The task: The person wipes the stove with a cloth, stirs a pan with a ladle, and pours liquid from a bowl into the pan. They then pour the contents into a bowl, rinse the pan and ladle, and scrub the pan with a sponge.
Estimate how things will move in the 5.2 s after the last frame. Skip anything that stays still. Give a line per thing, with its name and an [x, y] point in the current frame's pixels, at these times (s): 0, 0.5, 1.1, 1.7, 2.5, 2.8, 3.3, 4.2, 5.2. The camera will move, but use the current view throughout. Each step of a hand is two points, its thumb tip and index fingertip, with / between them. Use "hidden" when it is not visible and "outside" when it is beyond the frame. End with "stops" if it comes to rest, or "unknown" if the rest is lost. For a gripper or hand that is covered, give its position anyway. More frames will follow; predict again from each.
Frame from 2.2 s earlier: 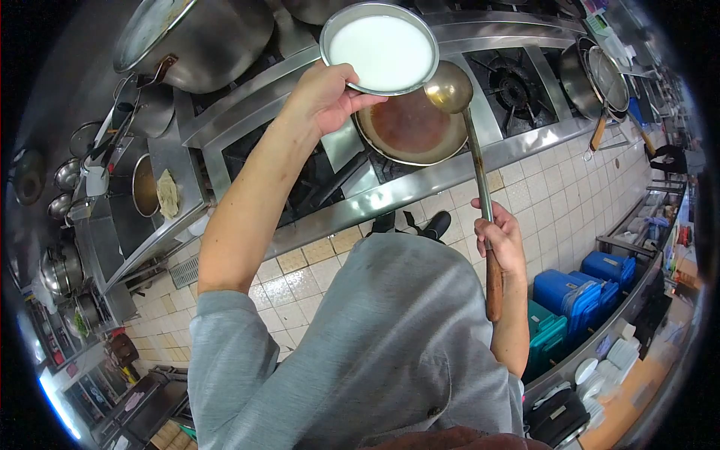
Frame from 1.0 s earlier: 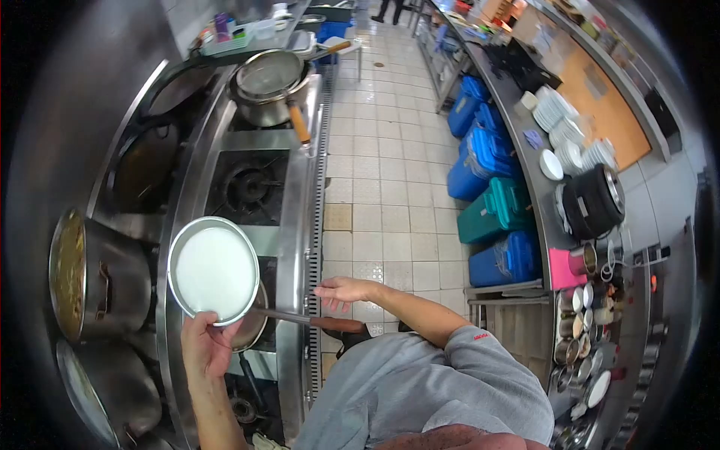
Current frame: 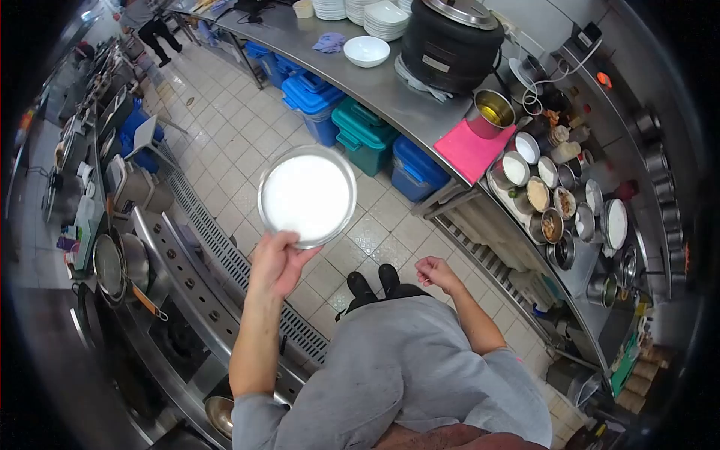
metal bowl with white contents: [307, 196] [432, 148] [477, 152] stops
steel ladle with wooden handle: [260, 414] [260, 414] [260, 414] [260, 414] [260, 414] [260, 414] [257, 421] [240, 378] [266, 210]
metal pan with black handle: [221, 414] [221, 414] [221, 414] [221, 414] [221, 414] [221, 414] [239, 426] [225, 410] [219, 200]
left hand: [295, 235]/[296, 214] [415, 170]/[413, 157] [464, 165]/[459, 153] [469, 161]/[456, 152] [376, 402]/[375, 400] outside [295, 441]/[297, 436] [299, 430]/[296, 429] [270, 268]/[267, 269]
right hand: [418, 265]/[418, 267] [462, 267]/[460, 269] [497, 254]/[495, 256] [479, 254]/[478, 254] [421, 249]/[422, 249] [336, 308]/[339, 305] [260, 405]/[276, 408] [294, 381]/[279, 367] [304, 222]/[296, 226]

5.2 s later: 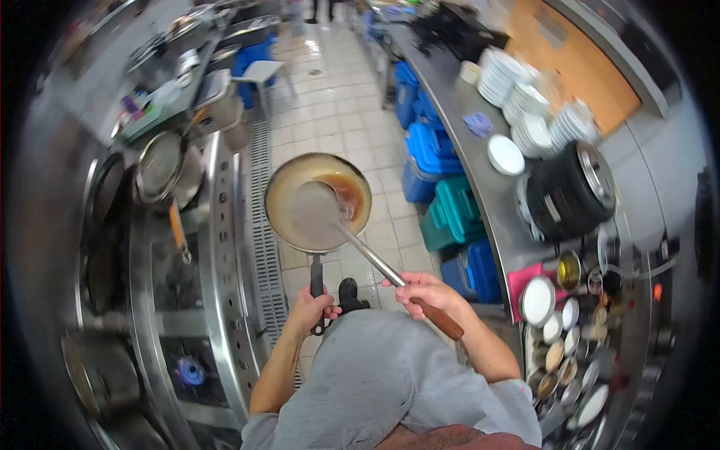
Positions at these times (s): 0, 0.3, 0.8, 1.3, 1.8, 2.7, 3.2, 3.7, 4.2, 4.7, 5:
steel ladle with wooden handle: [371, 256] [395, 217] [485, 192] [525, 193] [530, 191] [526, 196] [525, 195] [522, 188] [528, 185] [517, 199] [522, 210]
metal pan with black handle: [318, 204] [356, 167] [448, 131] [487, 120] [496, 119] [501, 124] [503, 124] [505, 119] [523, 118] [512, 114] [501, 103]
left hand: [331, 298]/[327, 296] [339, 255]/[335, 252] [426, 192]/[422, 188] [473, 165]/[470, 162] [470, 152]/[467, 149] [471, 151]/[468, 148] [470, 148]/[467, 145] [466, 144]/[462, 138] [466, 141]/[465, 133] stops
right hand: [399, 291]/[386, 286] [406, 268]/[400, 254] [482, 240]/[486, 226] [524, 221]/[524, 212] [526, 209]/[527, 202] [520, 214]/[523, 208] [519, 213]/[524, 209] [519, 207]/[527, 201] [517, 203]/[528, 197] [514, 241]/[525, 228] [511, 237]/[521, 232]

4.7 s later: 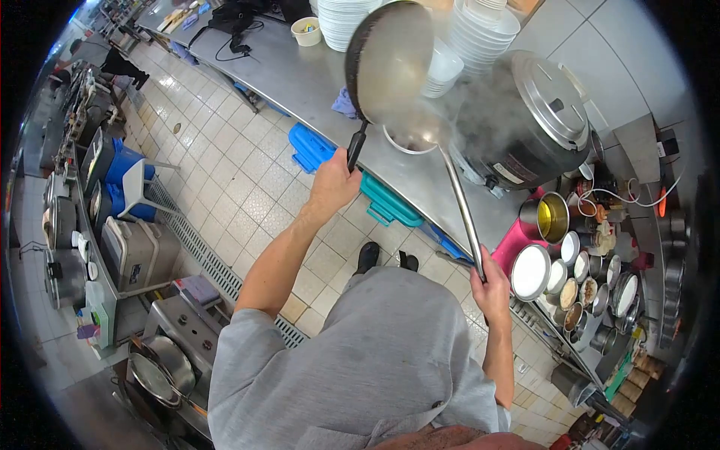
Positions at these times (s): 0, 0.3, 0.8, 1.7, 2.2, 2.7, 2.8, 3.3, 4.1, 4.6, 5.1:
steel ladle with wooden handle: [457, 191] [472, 202] [540, 283] [539, 434] outside outside outside outside outside outside outside
metal pan with black handle: [389, 65] [363, 66] [517, 133] [580, 375] [532, 444] outside outside outside outside outside outside
left hand: [354, 170]/[347, 165] [352, 182]/[350, 178] [461, 303]/[463, 296] [550, 398]/[554, 397] [526, 442]/[527, 442] outside outside outside outside outside outside
right hand: [475, 270]/[484, 246] [469, 288]/[480, 262] [505, 356]/[519, 326] [519, 444]/[523, 436] outside outside outside outside outside outside outside

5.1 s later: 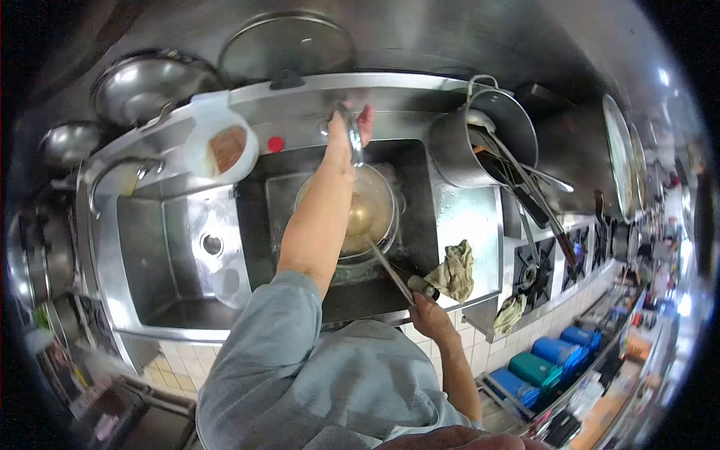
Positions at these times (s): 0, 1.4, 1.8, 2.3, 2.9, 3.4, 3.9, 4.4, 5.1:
steel ladle with wooden handle: [388, 268] [405, 305] [413, 290] [420, 273] [406, 286] [407, 292] [400, 281] [432, 277] [496, 203]
left hand: [350, 103]/[355, 108] [380, 158]/[383, 166] [383, 174]/[382, 158] [378, 174]/[376, 168] [372, 205]/[404, 177] [385, 201]/[411, 173] [362, 216]/[363, 197] [373, 186]/[371, 179] [317, 295]/[308, 290]
right hand: [413, 308]/[415, 295] [415, 360]/[411, 328] [421, 346]/[425, 319] [417, 337]/[415, 317] [410, 340]/[402, 321] [410, 345]/[403, 327] [409, 347]/[402, 327] [428, 336]/[434, 316] [517, 268]/[506, 237]

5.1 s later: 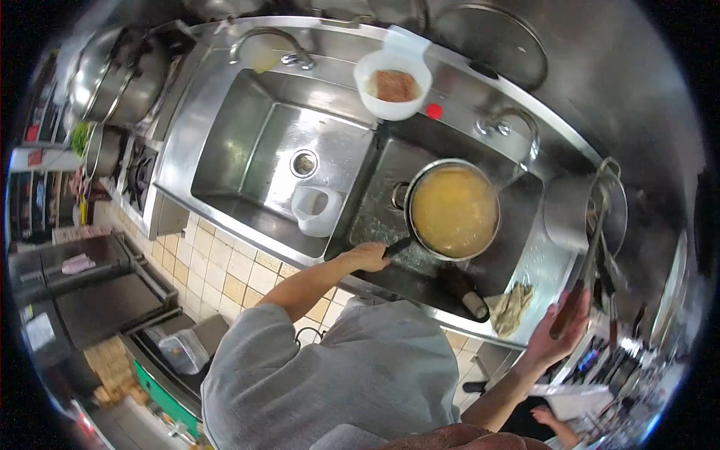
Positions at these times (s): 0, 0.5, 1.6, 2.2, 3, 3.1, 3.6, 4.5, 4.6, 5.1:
steel ladle with wooden handle: [587, 261] [585, 219] stops
metal pan with black handle: [453, 211] [452, 208] [451, 211] [452, 211] [450, 211] [452, 213] [453, 215] [466, 239] [466, 238] [471, 232]
brown scouring sponge: [394, 85] [394, 85] [401, 86] [449, 220] [474, 240] [457, 252] [458, 227] [486, 263] [490, 263] [449, 243]
left hand: [391, 261]/[382, 252] [455, 269]/[445, 284] [400, 85]/[392, 78] [452, 214]/[453, 199] [461, 244]/[457, 241] [453, 247]/[452, 245] [457, 227]/[455, 217] [480, 268]/[489, 254] [484, 268]/[496, 256] [445, 245]/[449, 233]
right hand: [581, 318]/[582, 291] [470, 265]/[453, 267] [458, 281]/[449, 274] [451, 276]/[442, 271] [443, 277]/[438, 273] [442, 276]/[437, 272] [446, 275]/[441, 273] [455, 306]/[455, 302] stops

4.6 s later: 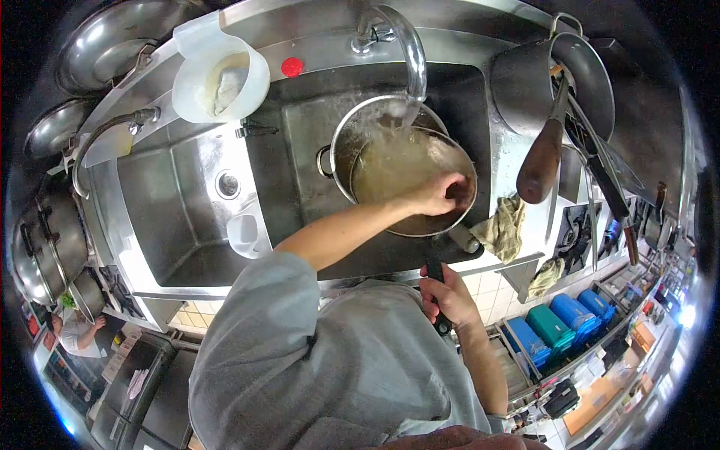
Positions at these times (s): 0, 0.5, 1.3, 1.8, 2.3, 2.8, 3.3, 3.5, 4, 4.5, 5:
metal pan with black handle: [413, 180] [416, 175] [405, 176] [400, 177] [407, 171] [418, 169] [416, 169] [402, 168] [429, 151] [403, 144] [382, 158]
brown scouring sponge: [457, 191] [398, 192] [400, 228] [376, 121] [370, 134] [403, 195] [391, 186] [388, 121] [346, 144] [197, 81] [193, 87]
left hand: [452, 200]/[461, 178] [394, 199]/[393, 181] [406, 235]/[396, 219] [391, 142]/[386, 122] [369, 150]/[377, 134] [396, 192]/[400, 177] [404, 171]/[406, 158] [397, 136]/[394, 122] [331, 152]/[316, 136] [181, 69]/[160, 62] [430, 157]/[430, 118]
right hand: [423, 282]/[424, 275] [419, 284]/[421, 279] [421, 291]/[419, 279] [417, 289]/[416, 280] [421, 294]/[419, 281] [424, 290]/[423, 279] [425, 292]/[425, 280] [417, 290]/[418, 277] [450, 288]/[450, 275] [461, 258]/[472, 236] [449, 256]/[458, 232]

